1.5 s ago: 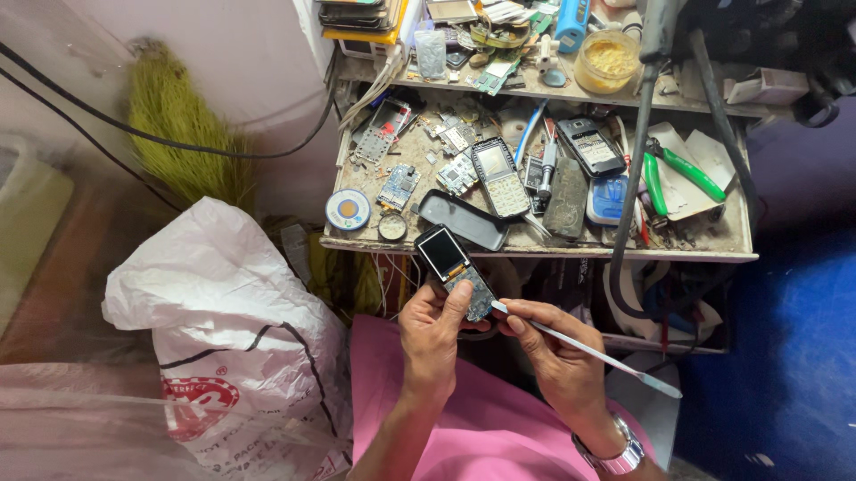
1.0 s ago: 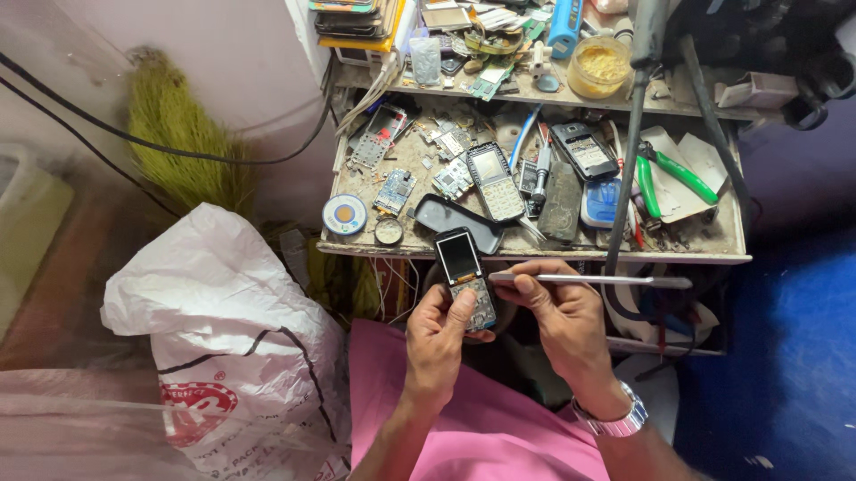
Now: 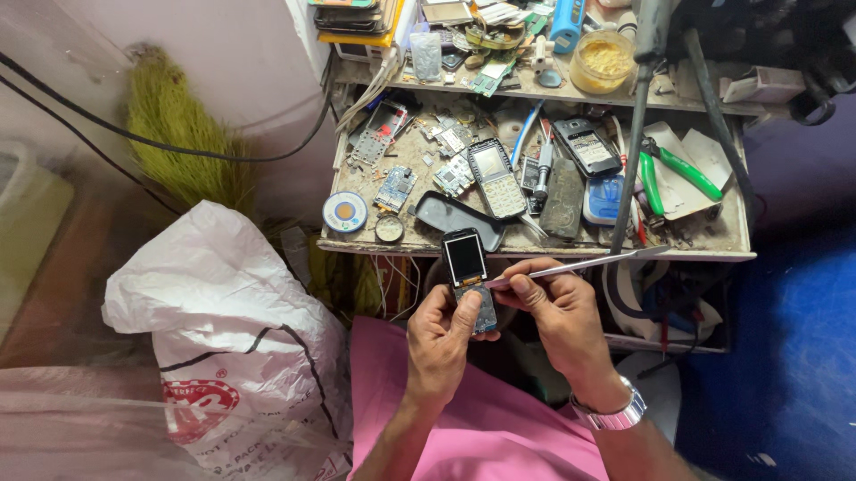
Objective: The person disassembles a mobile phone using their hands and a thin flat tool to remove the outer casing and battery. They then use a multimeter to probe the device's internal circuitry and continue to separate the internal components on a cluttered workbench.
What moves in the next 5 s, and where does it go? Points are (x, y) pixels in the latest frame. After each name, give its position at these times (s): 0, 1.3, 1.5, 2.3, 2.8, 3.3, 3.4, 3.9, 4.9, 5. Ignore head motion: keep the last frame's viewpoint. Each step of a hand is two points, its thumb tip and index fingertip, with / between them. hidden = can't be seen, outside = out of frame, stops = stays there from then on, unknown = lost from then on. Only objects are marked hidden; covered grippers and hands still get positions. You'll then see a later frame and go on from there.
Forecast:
black phone with exposed circuit board: (469, 281) (468, 287) (468, 287) (471, 291) (476, 294) (473, 292) (473, 293) (475, 290) (453, 308) (454, 309)
thin flat metal pry tool: (578, 265) (574, 262) (577, 265) (575, 259) (558, 258) (572, 297) (501, 316) (482, 309) (453, 389) (487, 385)
left hand: (472, 296)/(479, 305) (475, 302)/(482, 309) (475, 302)/(481, 311) (474, 308)/(480, 315) (476, 310)/(486, 311) (478, 307)/(485, 314) (479, 311)/(485, 314) (480, 308)/(479, 311) (458, 315)/(472, 318) (456, 313)/(472, 317)
right hand: (518, 279)/(506, 276) (518, 278)/(508, 275) (518, 280)/(510, 276) (517, 283)/(505, 280) (517, 286)/(506, 285) (533, 294)/(514, 282) (501, 309)/(501, 289) (491, 307)/(498, 300) (480, 349)/(475, 327) (492, 345)/(496, 325)

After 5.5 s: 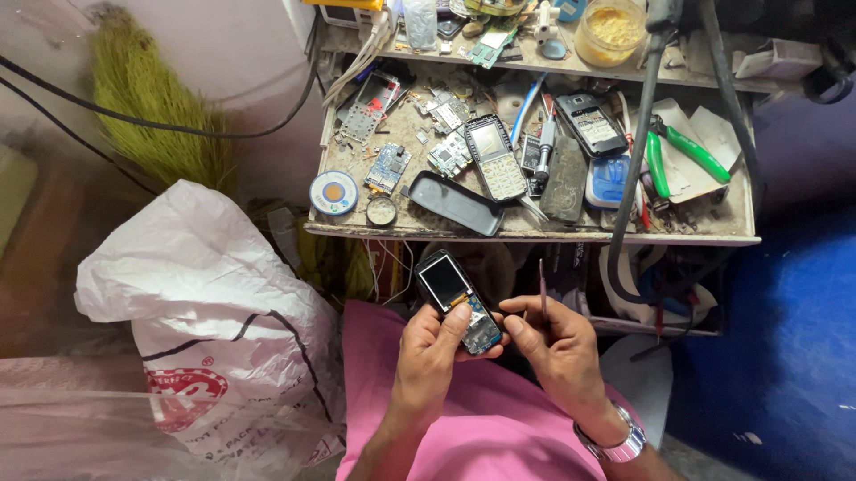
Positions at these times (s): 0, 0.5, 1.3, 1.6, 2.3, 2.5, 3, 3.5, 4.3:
black phone with exposed circuit board: (459, 302) (463, 297) (437, 225) stops
thin flat metal pry tool: (543, 297) (591, 279) (553, 225) (546, 227) (541, 224) stops
left hand: (459, 305)/(479, 308) (464, 298)/(481, 302) (443, 229)/(443, 218) stops
right hand: (512, 323)/(505, 308) (570, 286)/(528, 297) (491, 237)/(487, 225) (483, 238)/(478, 230) (484, 236)/(479, 230) (483, 236)/(477, 228) (482, 241)/(475, 233) stops

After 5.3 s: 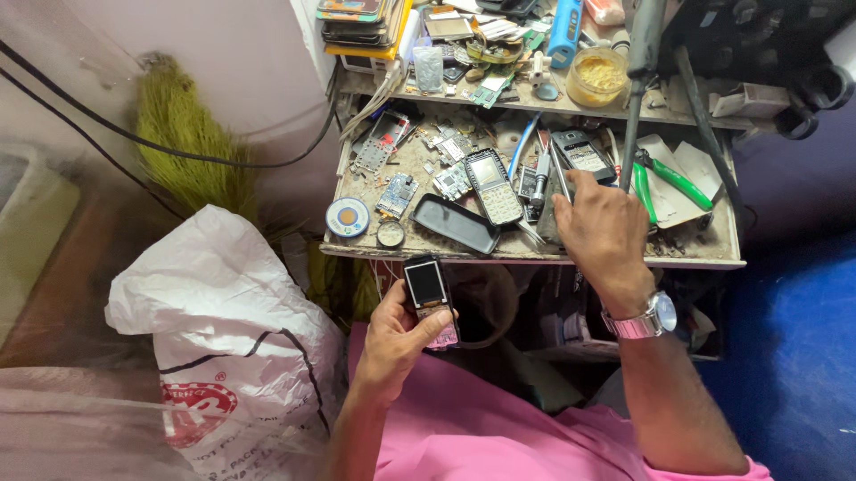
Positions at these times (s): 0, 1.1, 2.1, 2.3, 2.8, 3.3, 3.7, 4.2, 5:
black phone with exposed circuit board: (432, 302) (417, 318) (419, 321) (417, 321) (414, 314) (422, 326) (443, 314) (463, 310) (458, 310)
black phone battery: hidden (508, 208) (511, 210) (510, 201) (568, 244) (554, 271) (535, 286) (471, 319) (460, 326)
phone front casing with white keypad: (492, 188) (496, 152) (470, 172) stops
left hand: (447, 313)/(440, 284) (428, 325)/(430, 310) (431, 330)/(429, 319) (429, 330)/(427, 319) (433, 331)/(426, 304) (426, 320)/(432, 283) (418, 292)/(461, 275) (438, 286)/(484, 276) (432, 295)/(474, 280)
right hand: (555, 197)/(571, 175) (507, 165)/(519, 153) (512, 238)/(493, 160) (513, 234)/(504, 145) (593, 236)/(568, 217) (573, 271)/(557, 258) (551, 286)/(535, 261) (490, 317)/(483, 294) (464, 371)/(467, 313)

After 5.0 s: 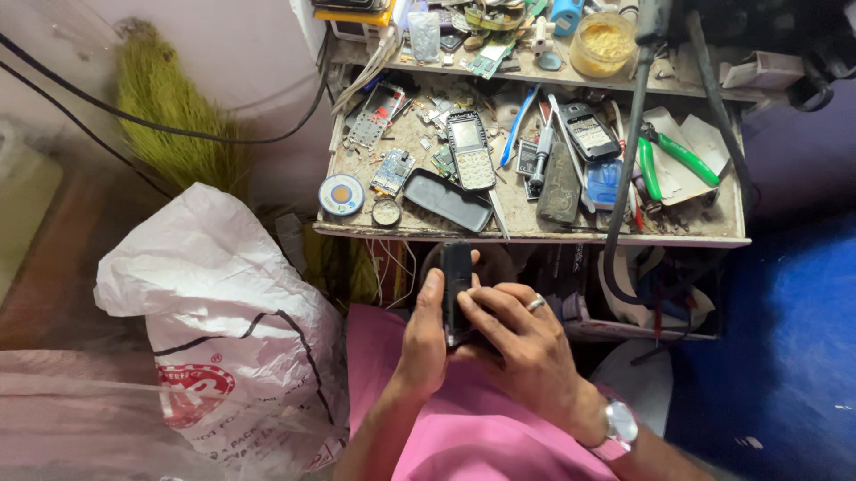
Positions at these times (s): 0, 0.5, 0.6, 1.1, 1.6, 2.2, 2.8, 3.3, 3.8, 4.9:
black phone with exposed circuit board: (457, 291) (476, 271) (472, 270) (476, 271) (482, 261) (495, 198) (499, 198) (502, 200) stops
left hand: (430, 276)/(474, 260) (480, 289)/(474, 254) (479, 285)/(481, 273) (477, 285)/(482, 283) (488, 273)/(486, 279) (500, 211)/(499, 215) (502, 211)/(496, 224) (504, 215)/(503, 219) (508, 215)/(504, 217) (404, 214)/(371, 168)
right hand: (462, 354)/(466, 295) (498, 314)/(484, 304) (506, 309)/(488, 292) (505, 281)/(488, 276) (500, 269)/(490, 270) (513, 203)/(506, 204) (517, 207)/(511, 209) stops

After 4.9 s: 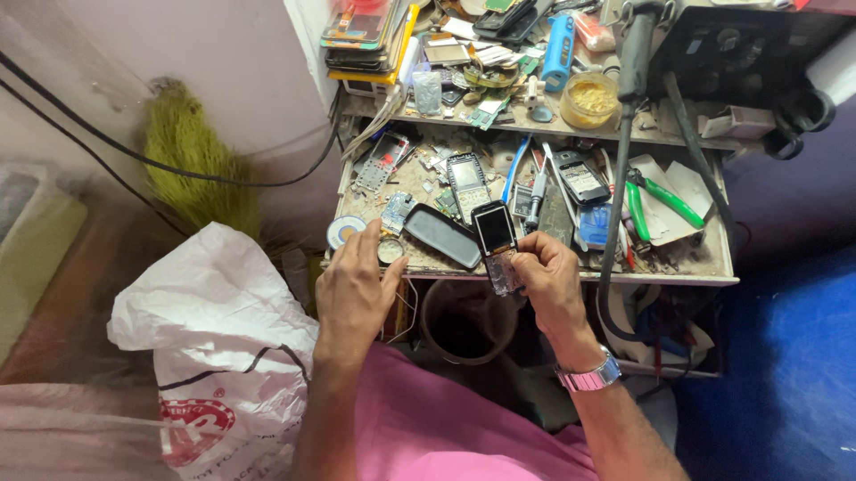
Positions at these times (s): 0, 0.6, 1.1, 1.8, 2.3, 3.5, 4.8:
black phone with exposed circuit board: (499, 247) (498, 248) (496, 250) (497, 247) (490, 244) (478, 238) (476, 237)
small round metal tin: (389, 250) (372, 210) stops
left hand: (404, 260)/(374, 218) (380, 217)/(345, 158) (363, 245)/(336, 203) (470, 275)/(463, 256) (489, 258)/(488, 261) (477, 253)/(480, 248) (474, 252)/(479, 248)
right hand: (514, 254)/(510, 256) (514, 256)/(509, 258) (510, 255)/(506, 257) (511, 254)/(507, 256) (504, 254)/(500, 253) (502, 255)/(492, 243) (498, 255)/(491, 245)

